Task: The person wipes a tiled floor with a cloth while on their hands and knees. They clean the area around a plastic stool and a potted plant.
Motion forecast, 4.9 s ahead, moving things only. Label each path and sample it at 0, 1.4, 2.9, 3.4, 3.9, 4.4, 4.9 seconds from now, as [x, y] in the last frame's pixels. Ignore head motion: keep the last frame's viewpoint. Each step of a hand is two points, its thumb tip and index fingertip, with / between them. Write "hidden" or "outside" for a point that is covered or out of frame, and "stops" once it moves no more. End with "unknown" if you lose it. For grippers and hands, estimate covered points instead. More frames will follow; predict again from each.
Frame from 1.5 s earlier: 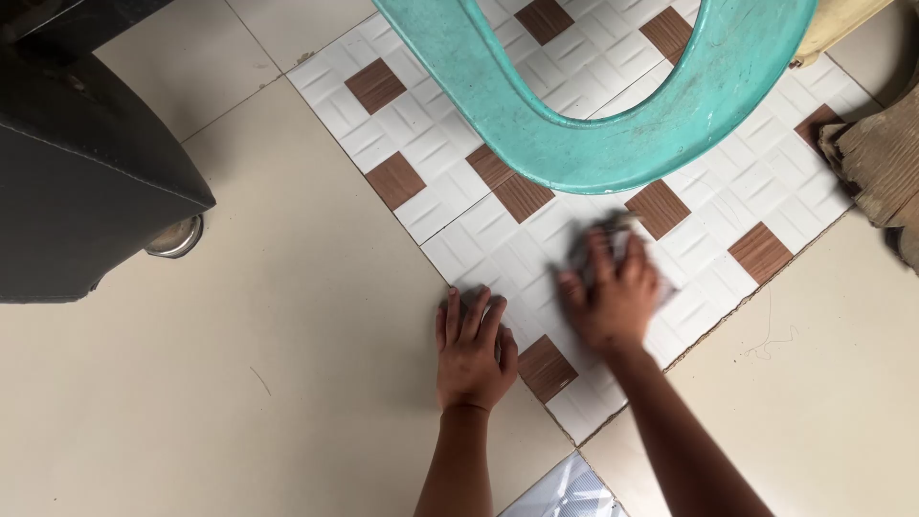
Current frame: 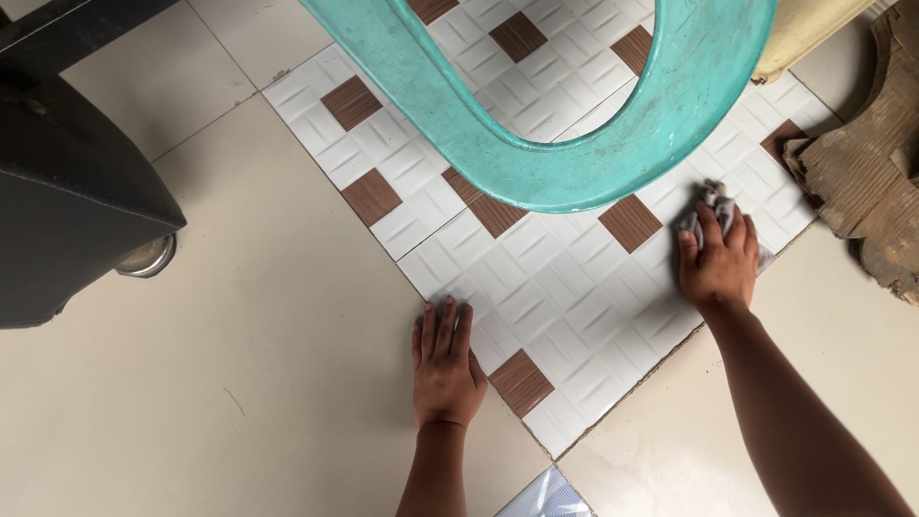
light grey cleaning cloth: [717, 234] [542, 344] outside [691, 477] [723, 399] [665, 342] outside
left hand: [462, 346]/[465, 306] [460, 349]/[460, 309] [509, 373]/[465, 319] outside/[727, 500] [775, 463]/[784, 409] [700, 389]/[701, 337] outside
right hand: [683, 233]/[702, 205] [494, 372]/[507, 331] [737, 495]/[781, 475] outside outside outside outside

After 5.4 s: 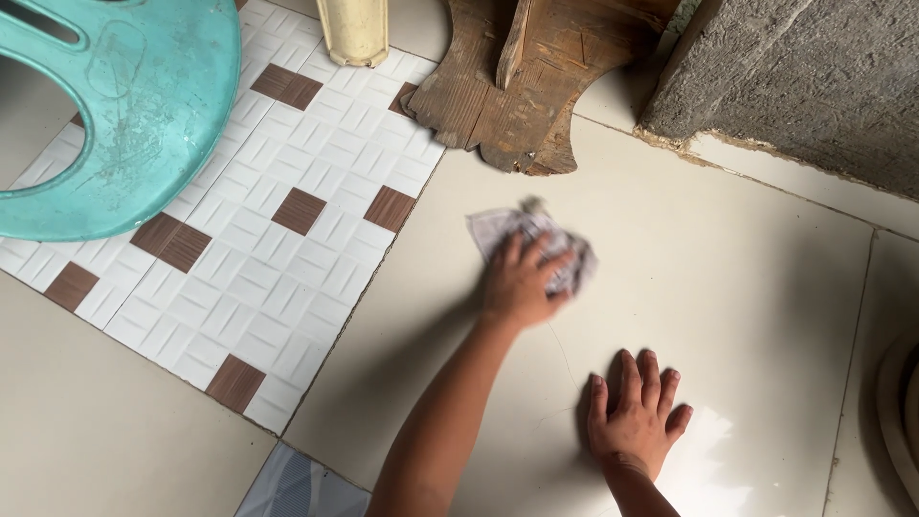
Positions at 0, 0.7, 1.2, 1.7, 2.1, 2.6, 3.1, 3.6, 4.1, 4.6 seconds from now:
light grey cleaning cloth: [533, 251] [555, 241] [559, 231] [436, 256] [496, 298] [466, 280] [453, 286] [477, 322] [548, 365] [339, 267]
left hand: [567, 298]/[568, 251] [589, 283]/[590, 241] [605, 265]/[598, 227] [467, 285]/[462, 249] [541, 333]/[530, 288] [516, 302]/[498, 263] [487, 309]/[473, 271] [491, 364]/[494, 321] [581, 421]/[587, 372] [388, 271]/[355, 243]
right hand: [597, 380]/[627, 355] [578, 390]/[624, 352] [621, 379]/[630, 352] [622, 380]/[645, 355] [620, 381]/[642, 355] [615, 379]/[640, 353] [618, 378]/[643, 353] [618, 377]/[645, 353] [624, 376]/[651, 352] unknown

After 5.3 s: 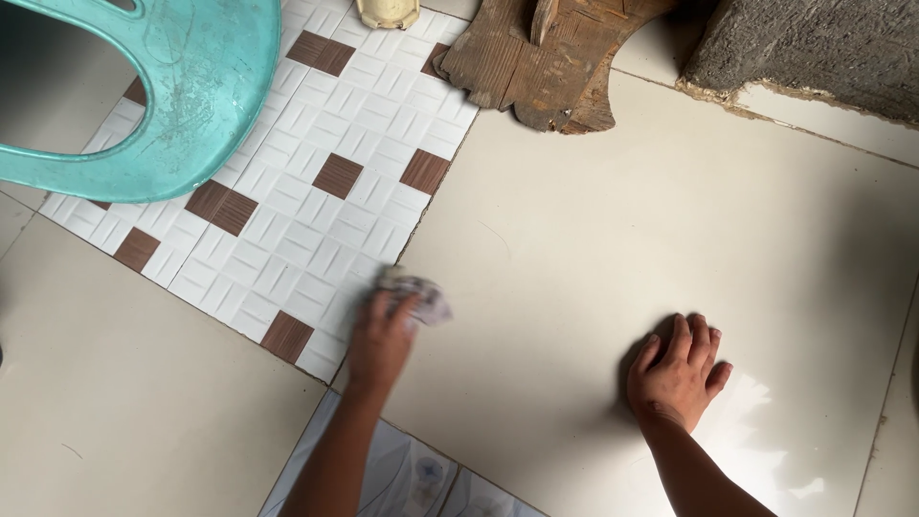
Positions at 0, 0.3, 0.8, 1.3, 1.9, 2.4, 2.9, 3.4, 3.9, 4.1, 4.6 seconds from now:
light grey cleaning cloth: [411, 299] [411, 291] [432, 269] [563, 341] [310, 303] [419, 300] [367, 212] [355, 178] [383, 291] [329, 279] [376, 333]
left hand: [404, 325]/[412, 293] [461, 317]/[442, 276] [477, 291]/[456, 252] [592, 401]/[596, 348] [348, 325]/[319, 283] [458, 349]/[452, 301] [419, 236]/[405, 200] [403, 190]/[377, 157] [405, 332]/[402, 284] [372, 299]/[352, 264] [398, 371]/[394, 322]
right hand: [654, 340]/[683, 317] [656, 340]/[686, 317] [660, 342]/[689, 317] [665, 341]/[692, 317] [549, 348]/[570, 314] [518, 306]/[530, 284] [514, 311]/[530, 285] [516, 305]/[531, 281] [531, 304]/[541, 277] [535, 307]/[536, 280] [563, 338]/[559, 325]

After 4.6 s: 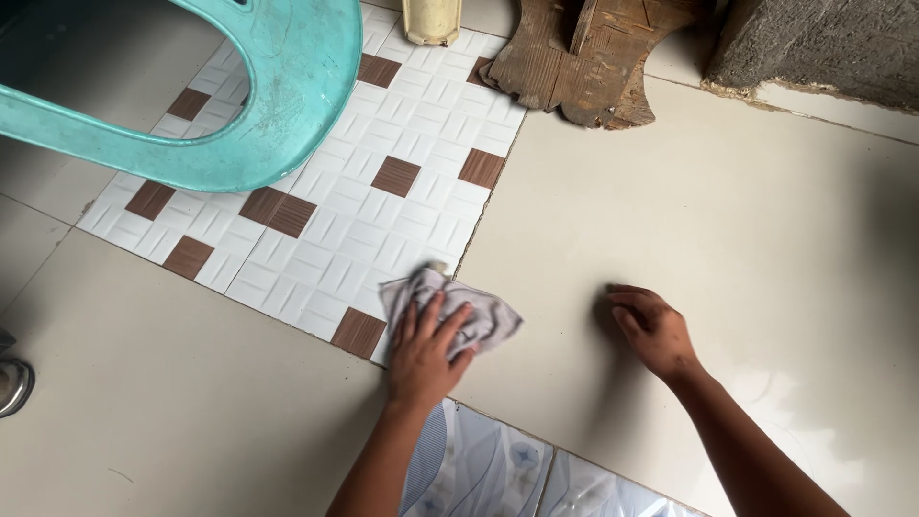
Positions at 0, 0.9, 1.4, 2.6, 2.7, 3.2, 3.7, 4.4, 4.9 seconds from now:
light grey cleaning cloth: [448, 314] [442, 328] [539, 324] [673, 423] [705, 419] [707, 431] [870, 386] outside [815, 373]
left hand: [471, 350]/[465, 304] [467, 366]/[460, 322] [583, 372]/[576, 321] [608, 478]/[617, 408] [618, 483]/[630, 418] [650, 505]/[625, 376] stops
right hand: [622, 314]/[614, 304] [643, 338]/[655, 308] [645, 340]/[656, 308] [608, 449]/[598, 391] [649, 443]/[640, 392] [656, 454]/[655, 401] [819, 370]/[862, 348] [859, 418]/[895, 382] [774, 394]/[774, 358]

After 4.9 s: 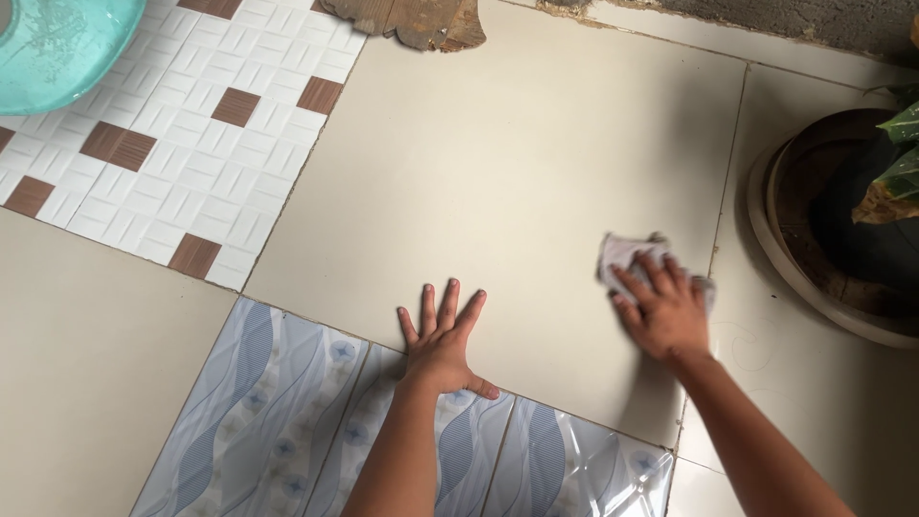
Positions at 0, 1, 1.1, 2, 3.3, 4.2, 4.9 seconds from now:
light grey cleaning cloth: [650, 277] [748, 353] [678, 354] [621, 376] [727, 315] [777, 320] [683, 319]
left hand: [495, 407]/[479, 293] [491, 403]/[473, 290] [489, 402]/[473, 291] [583, 429]/[593, 323] [595, 441]/[592, 326] [598, 440]/[585, 319] [596, 437]/[585, 316]
right hand: [617, 301]/[620, 269] [703, 336]/[722, 314] [633, 348]/[648, 320] [578, 398]/[571, 362] [679, 310]/[708, 281] [729, 287]/[759, 265] [636, 327]/[652, 294]

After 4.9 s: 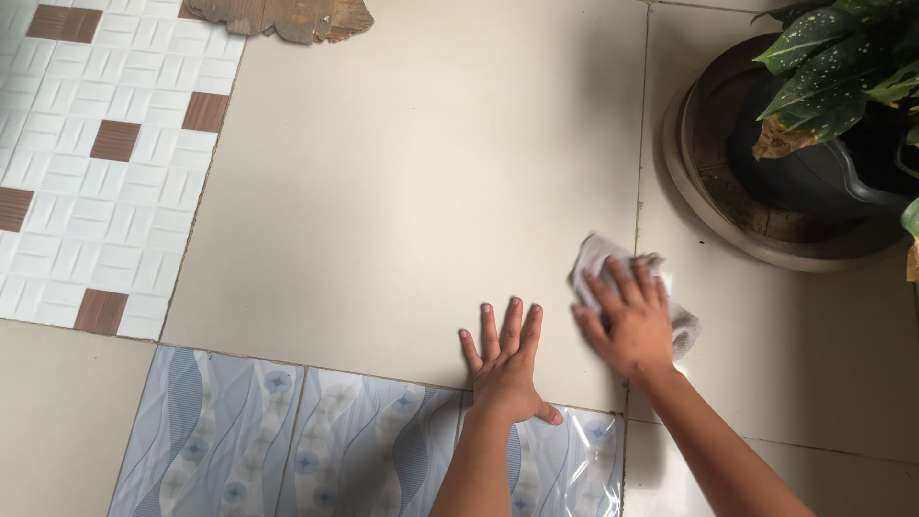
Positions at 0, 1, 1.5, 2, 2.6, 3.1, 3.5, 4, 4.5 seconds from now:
light grey cleaning cloth: [632, 294] [658, 309] [739, 303] [660, 325] [615, 329] [562, 307] [676, 298] [573, 338] [456, 243]
left hand: [557, 428]/[533, 306] [557, 427]/[532, 308] [557, 426]/[533, 305] [555, 426]/[532, 305] [554, 423]/[530, 305] [555, 422]/[516, 304] [542, 363]/[496, 295] [586, 369]/[588, 324] [503, 268]/[484, 233]
right hand: [588, 309]/[600, 273] [611, 297]/[629, 270] [690, 293]/[717, 265] [627, 369]/[635, 315] [582, 368]/[585, 324] [529, 355]/[531, 310] [622, 306]/[647, 275] [634, 299]/[646, 270] [619, 301]/[627, 277]

